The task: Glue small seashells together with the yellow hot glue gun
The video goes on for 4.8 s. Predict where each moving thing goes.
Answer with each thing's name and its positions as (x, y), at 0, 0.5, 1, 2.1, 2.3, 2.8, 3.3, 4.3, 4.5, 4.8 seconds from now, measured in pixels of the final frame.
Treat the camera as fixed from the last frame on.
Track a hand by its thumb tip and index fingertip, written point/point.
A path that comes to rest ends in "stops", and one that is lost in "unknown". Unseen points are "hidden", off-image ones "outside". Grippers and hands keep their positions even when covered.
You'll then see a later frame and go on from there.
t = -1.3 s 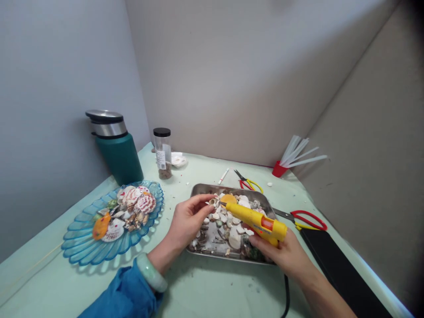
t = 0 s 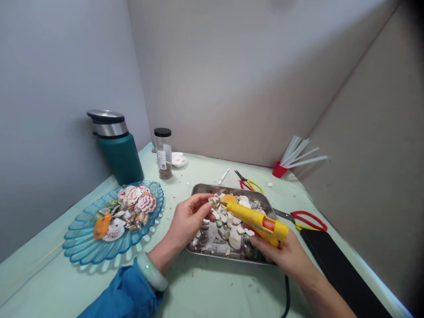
right hand: (248, 236)/(242, 226) (249, 235)/(243, 227) (249, 236)/(243, 227) (247, 239)/(257, 247) (247, 240)/(260, 248) stops

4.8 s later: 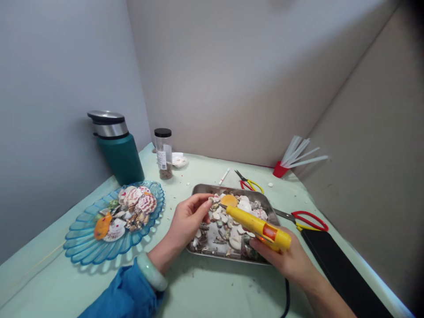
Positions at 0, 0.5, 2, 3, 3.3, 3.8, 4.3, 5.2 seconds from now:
yellow hot glue gun: (259, 228) (268, 215) (268, 209) (265, 210) (266, 210) (267, 210) (267, 211) (263, 223)
small white seashell piece: (212, 201) (213, 201) (193, 219) hidden hidden (213, 212) (214, 211) (243, 238)
left hand: (213, 201)/(216, 198) (213, 201)/(213, 201) (189, 220)/(195, 218) (201, 214)/(203, 217) (198, 218)/(202, 220) (207, 212)/(211, 215) (220, 209)/(214, 207) (250, 237)/(241, 240)
right hand: (251, 239)/(262, 249) (253, 230)/(250, 222) (258, 221)/(253, 217) (257, 222)/(254, 221) (256, 221)/(253, 220) (256, 222)/(253, 216) (255, 223)/(253, 221) (249, 237)/(249, 235)

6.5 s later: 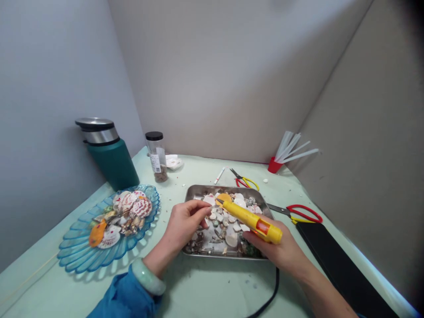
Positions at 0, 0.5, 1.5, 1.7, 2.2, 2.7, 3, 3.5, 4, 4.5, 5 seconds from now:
yellow hot glue gun: (252, 221) (243, 233) (248, 224) stops
right hand: (244, 232)/(251, 236) (245, 237)/(236, 231) (242, 234)/(245, 236) stops

